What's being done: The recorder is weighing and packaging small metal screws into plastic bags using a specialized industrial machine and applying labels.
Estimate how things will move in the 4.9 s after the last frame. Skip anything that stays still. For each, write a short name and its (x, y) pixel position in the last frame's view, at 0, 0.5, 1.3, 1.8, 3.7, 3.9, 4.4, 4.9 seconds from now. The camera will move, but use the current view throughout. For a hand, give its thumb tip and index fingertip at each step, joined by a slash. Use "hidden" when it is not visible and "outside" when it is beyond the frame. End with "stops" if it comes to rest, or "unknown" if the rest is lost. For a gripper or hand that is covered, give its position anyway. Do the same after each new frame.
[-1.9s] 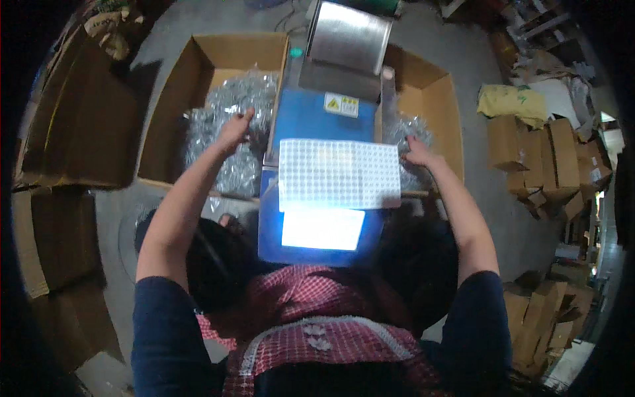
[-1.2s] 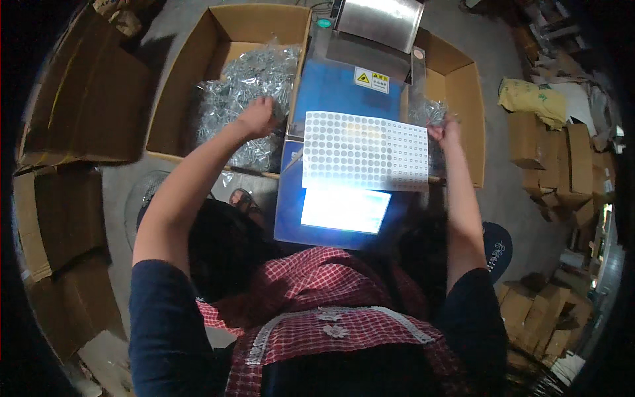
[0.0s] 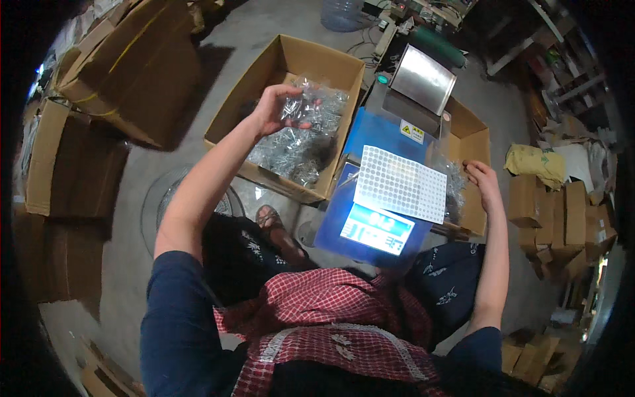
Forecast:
clear plastic bags of screws: (299, 107) (290, 139) (300, 143) (311, 155) (260, 114) (252, 108) (244, 105) (237, 107)
left hand: (296, 90)/(313, 93) (253, 94)/(315, 98) (256, 103)/(294, 121) (288, 116)/(317, 153) (234, 118)/(249, 110) (207, 117)/(236, 108) (194, 128)/(223, 116) (198, 126)/(217, 114)
right hand: (468, 170)/(466, 166) (343, 174)/(334, 148) (347, 151)/(364, 134) (347, 167)/(345, 160) (275, 103)/(260, 96) (270, 88)/(259, 81) (280, 74)/(264, 67) (258, 88)/(242, 84)

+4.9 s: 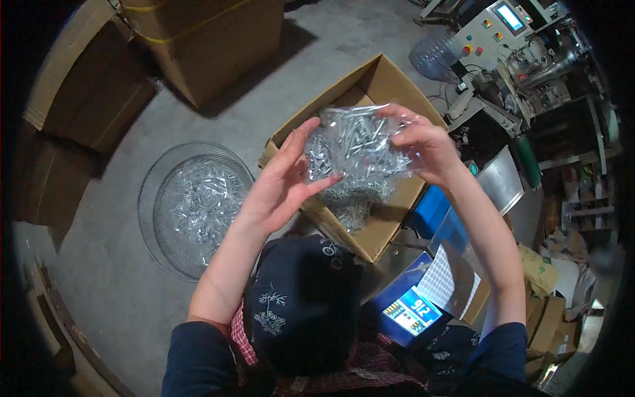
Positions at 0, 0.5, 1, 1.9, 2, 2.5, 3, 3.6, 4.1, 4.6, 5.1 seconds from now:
clear plastic bags of screws: (359, 142) (340, 159) (313, 155) (207, 200) hidden hidden hidden hidden hidden hidden hidden
clear plastic bags of screws: hidden hidden hidden hidden hidden hidden hidden (340, 165) (349, 152) (320, 142) (265, 162)
left hand: (297, 137)/(320, 130) (296, 150)/(304, 143) (269, 160)/(287, 145) (173, 207)/(176, 194) (162, 209)/(161, 196) (258, 173)/(258, 167) (327, 167)/(328, 154) (233, 192)/(246, 186) (310, 168)/(306, 151) (252, 157)/(277, 152) (221, 174)/(246, 175)
right hand: (400, 139)/(373, 115) (366, 141)/(344, 128) (343, 147)/(336, 133) (266, 171)/(263, 147) (305, 137)/(304, 116) (361, 176)/(355, 154) (366, 166)/(345, 112) (345, 178)/(336, 154) (379, 163)/(376, 139) (368, 150)/(360, 109) (336, 173)/(312, 124)

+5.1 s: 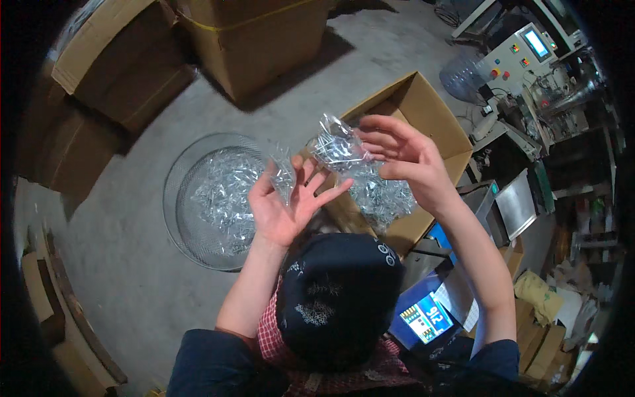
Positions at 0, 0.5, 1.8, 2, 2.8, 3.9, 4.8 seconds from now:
clear plastic bags of screws: hidden hidden (396, 179) (395, 169) (242, 189) (196, 218) (190, 243)
left hand: (271, 160)/(296, 164) (217, 201)/(240, 180) (367, 202)/(366, 196) (391, 172)/(385, 164) (211, 192)/(221, 177) (179, 243)/(182, 230) (181, 256)/(194, 237)
right hand: (383, 171)/(364, 126) (508, 302)/(519, 285) (463, 373)/(480, 361) outside (289, 192)/(261, 163) (231, 169)/(222, 160) (213, 213)/(220, 211)

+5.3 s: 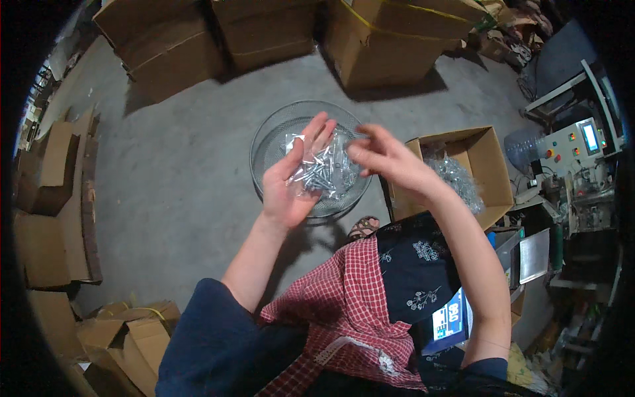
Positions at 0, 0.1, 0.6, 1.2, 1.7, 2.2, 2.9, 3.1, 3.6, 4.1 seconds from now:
clear plastic bags of screws: (322, 165) (320, 164) (339, 154) hidden hidden hidden hidden hidden hidden hidden
clear plastic bags of screws: hidden hidden hidden hidden (446, 197) (445, 149) (359, 130) (339, 125) (308, 148) (310, 170)
left hand: (294, 134)/(324, 120) (299, 132)/(331, 118) (315, 145)/(331, 135) (438, 220)/(470, 203) (438, 207)/(449, 203) (427, 153)/(439, 143) (339, 149)/(337, 115) (308, 143)/(298, 115) (294, 150)/(303, 132) (295, 183)/(312, 152)
right hand: (354, 151)/(359, 132) (338, 168)/(335, 153) (388, 138)/(376, 133) (427, 131)/(437, 109) (430, 145)/(434, 143) (495, 148)/(494, 144) (398, 142)/(391, 121) (393, 131)/(387, 109) (347, 162)/(340, 137) (336, 164)/(336, 153)

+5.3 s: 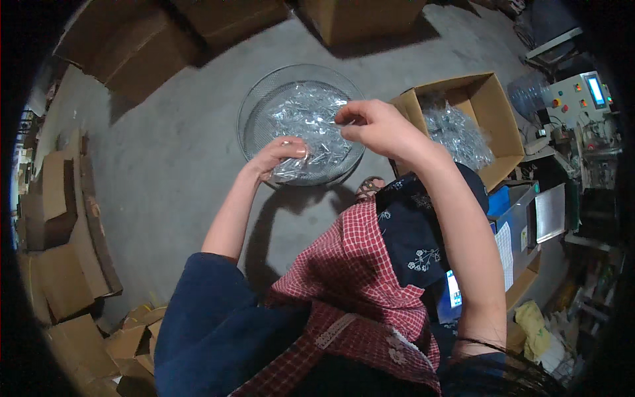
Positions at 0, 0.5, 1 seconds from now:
clear plastic bags of screws: (298, 154) (303, 136) (306, 138)
left hand: (305, 155)/(309, 154) (276, 127)/(292, 128) (272, 147)/(281, 131)
right hand: (347, 134)/(341, 121) (333, 130)/(331, 113) (359, 122)/(350, 103)

